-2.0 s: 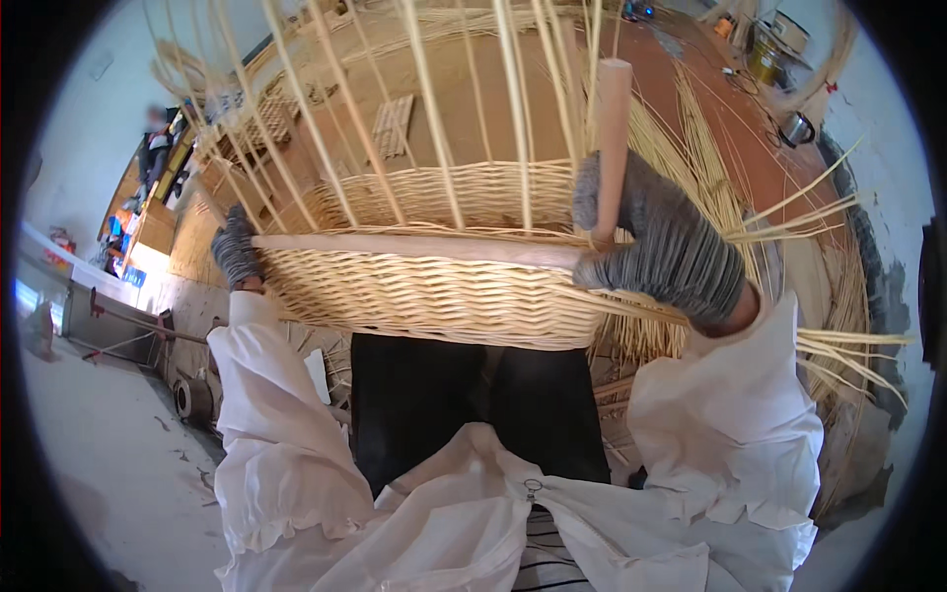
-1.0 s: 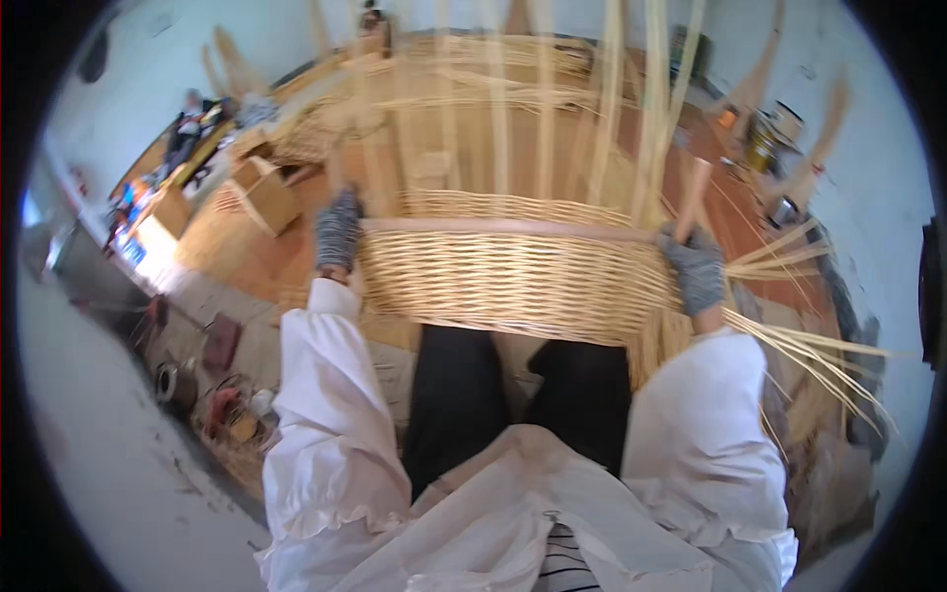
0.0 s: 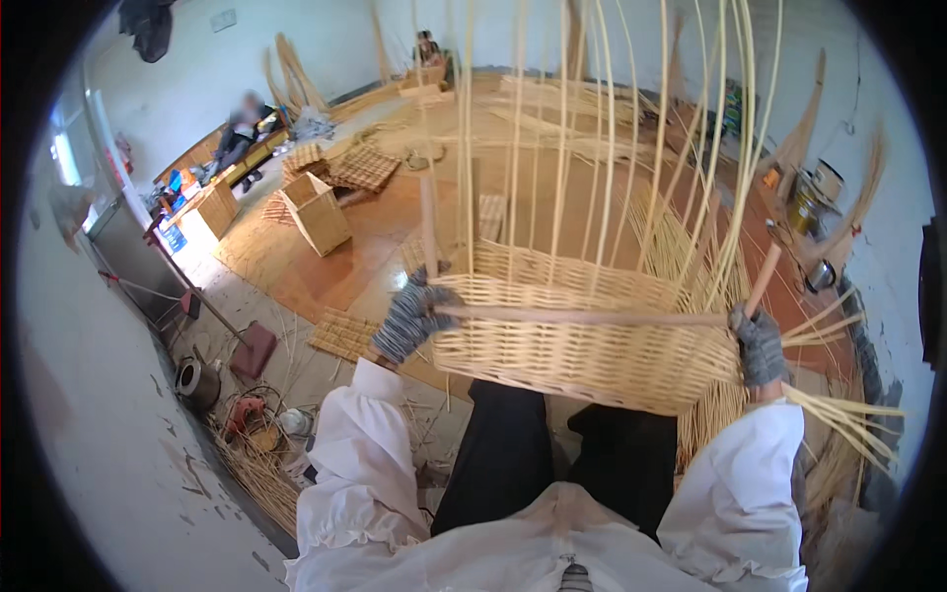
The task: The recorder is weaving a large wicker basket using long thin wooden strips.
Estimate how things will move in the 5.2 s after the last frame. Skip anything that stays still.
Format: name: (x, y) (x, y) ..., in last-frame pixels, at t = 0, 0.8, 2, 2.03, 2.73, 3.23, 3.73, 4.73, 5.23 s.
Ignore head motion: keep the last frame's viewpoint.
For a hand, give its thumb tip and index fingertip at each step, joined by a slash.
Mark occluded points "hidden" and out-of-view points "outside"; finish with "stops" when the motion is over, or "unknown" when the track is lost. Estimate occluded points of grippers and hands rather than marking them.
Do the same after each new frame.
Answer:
wicker basket: (580, 333) (574, 334) (609, 336) (597, 335) (608, 340) (576, 336) (581, 329) (602, 342) (571, 383)
long wooden rod: (584, 315) (582, 294) (614, 295) (601, 293) (613, 300) (582, 291) (587, 296) (565, 347) (533, 396)
left hand: (457, 321)/(454, 297) (448, 270)/(442, 259) (463, 262)/(462, 259) (460, 263)/(458, 259) (432, 263)/(435, 264) (438, 257)/(440, 258) (451, 264)/(453, 260) (432, 263)/(436, 266) (435, 287)/(433, 304)
right hand: (734, 312)/(735, 313) (736, 319)/(736, 314) (752, 337)/(749, 329) (749, 336)/(748, 327) (760, 316)/(767, 303) (712, 318)/(718, 315) (733, 331)/(736, 324) (750, 360)/(737, 310) (709, 314)/(700, 323)

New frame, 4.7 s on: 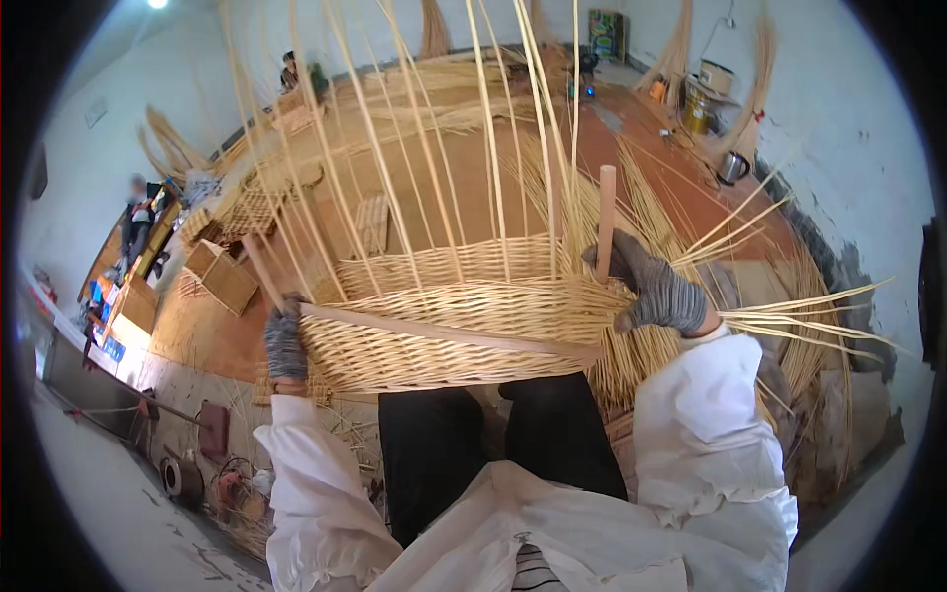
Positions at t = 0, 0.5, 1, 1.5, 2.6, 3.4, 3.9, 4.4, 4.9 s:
wicker basket: (451, 326) (455, 368) (473, 384) (465, 398) (415, 351) (407, 351) (425, 382) (465, 394) (469, 379)
long wooden rod: (444, 333) (444, 385) (446, 419) (439, 415) (729, 565) (706, 529) (669, 473) (602, 416) (437, 272)
left hand: (290, 301)/(298, 301) (314, 316)/(323, 332) (332, 334)/(336, 350) (339, 361)/(339, 377) (355, 352)/(351, 352) (381, 353)/(373, 354) (327, 371)/(326, 372) (335, 371)/(337, 368) (333, 342)/(350, 338)
right hand: (615, 298)/(594, 244) (556, 261)/(554, 271) (571, 291)/(568, 295) (539, 434)/(537, 390) outside/(687, 588) (664, 535)/(659, 537) (632, 534)/(631, 529) (659, 503)/(656, 499) (599, 274)/(586, 263)

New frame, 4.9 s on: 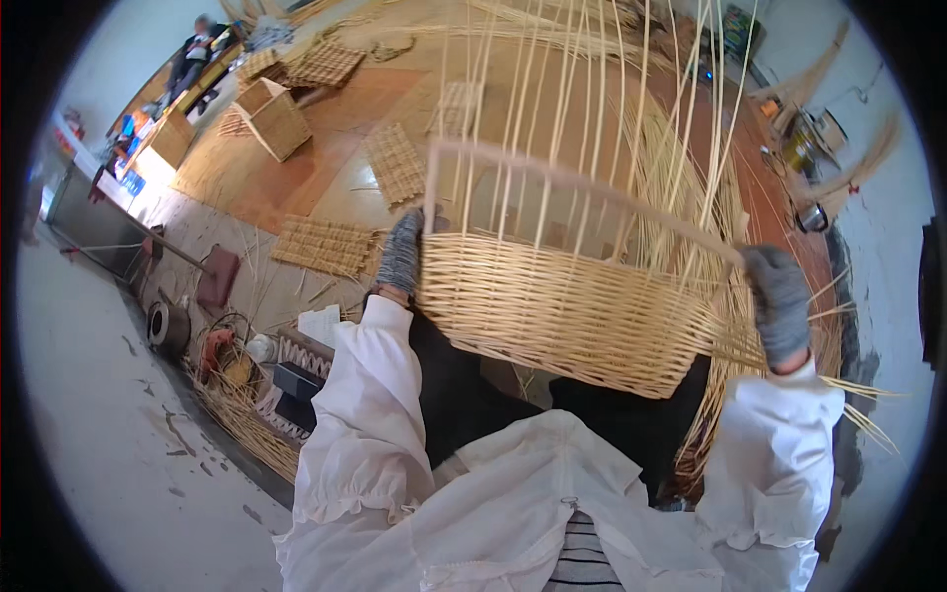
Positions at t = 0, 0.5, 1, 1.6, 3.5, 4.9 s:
wicker basket: (559, 311) (552, 303) (577, 304) (575, 305) (566, 310) (671, 284)
long wooden rod: (592, 185) (554, 242) (580, 247) (580, 250) (573, 253) (611, 174)
left hand: (416, 215)/(436, 216) (434, 221)/(440, 217) (430, 224)/(434, 228) (426, 224)/(431, 225) (423, 214)/(439, 223) (766, 165)/(749, 161)
right hand: (759, 274)/(752, 257) (684, 278)/(673, 263) (702, 280)/(703, 261) (705, 273)/(699, 265) (697, 278)/(698, 268) (778, 284)/(771, 254)

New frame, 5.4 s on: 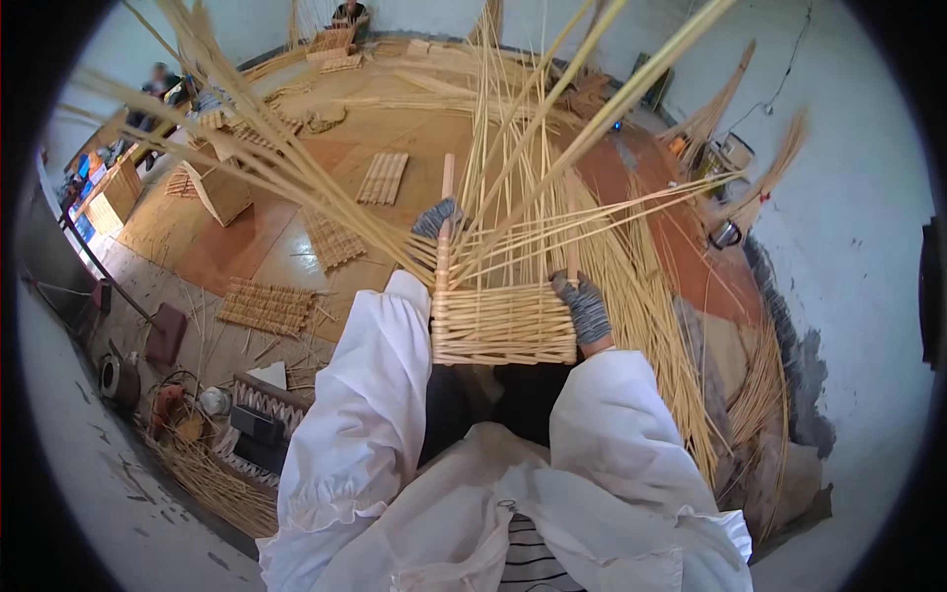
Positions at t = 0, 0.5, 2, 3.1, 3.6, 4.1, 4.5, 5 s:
wicker basket: (503, 318) (511, 277) (508, 334) (506, 339) (487, 336) (503, 342) (504, 336) (489, 326)
left hand: (445, 217)/(454, 210) (435, 207)/(445, 197) (456, 242)/(473, 238) (489, 339)/(482, 321) (529, 306)/(518, 286) (511, 346)/(502, 321) (479, 334)/(452, 293) (483, 323)/(469, 305)
right hand: (563, 280)/(560, 282) (571, 195)/(563, 209) (567, 291)/(561, 300) (544, 294)/(558, 289) (531, 291)/(551, 292) (548, 294)/(575, 283) (547, 310)/(547, 299) (540, 237)/(537, 228)

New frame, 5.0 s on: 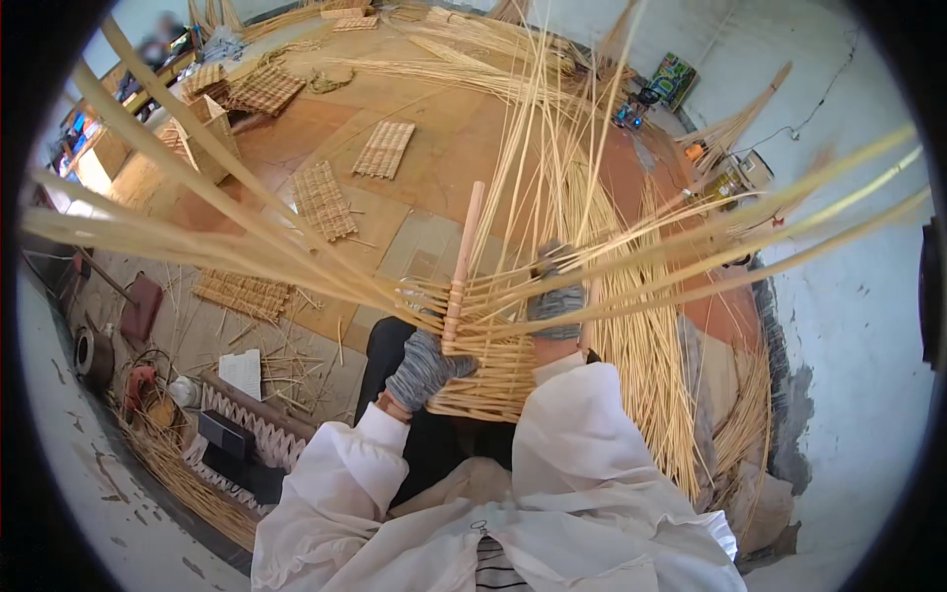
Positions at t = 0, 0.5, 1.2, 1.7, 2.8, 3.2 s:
wicker basket: (485, 363) (488, 386) (486, 382) (508, 378) (529, 395) (501, 387)
thin wicker strip: hidden hidden (535, 337) (604, 347) (649, 346) hidden
left hand: (479, 363)/(463, 335) (474, 367)/(452, 317) (463, 381)/(460, 340) (466, 372)/(451, 335) (550, 330)/(525, 295) (555, 350)/(523, 337)
right hand: (559, 256)/(554, 242) (498, 236)/(500, 228) (510, 348)/(511, 343) (597, 336)/(593, 337) (632, 341)/(624, 331) (597, 304)/(599, 291)

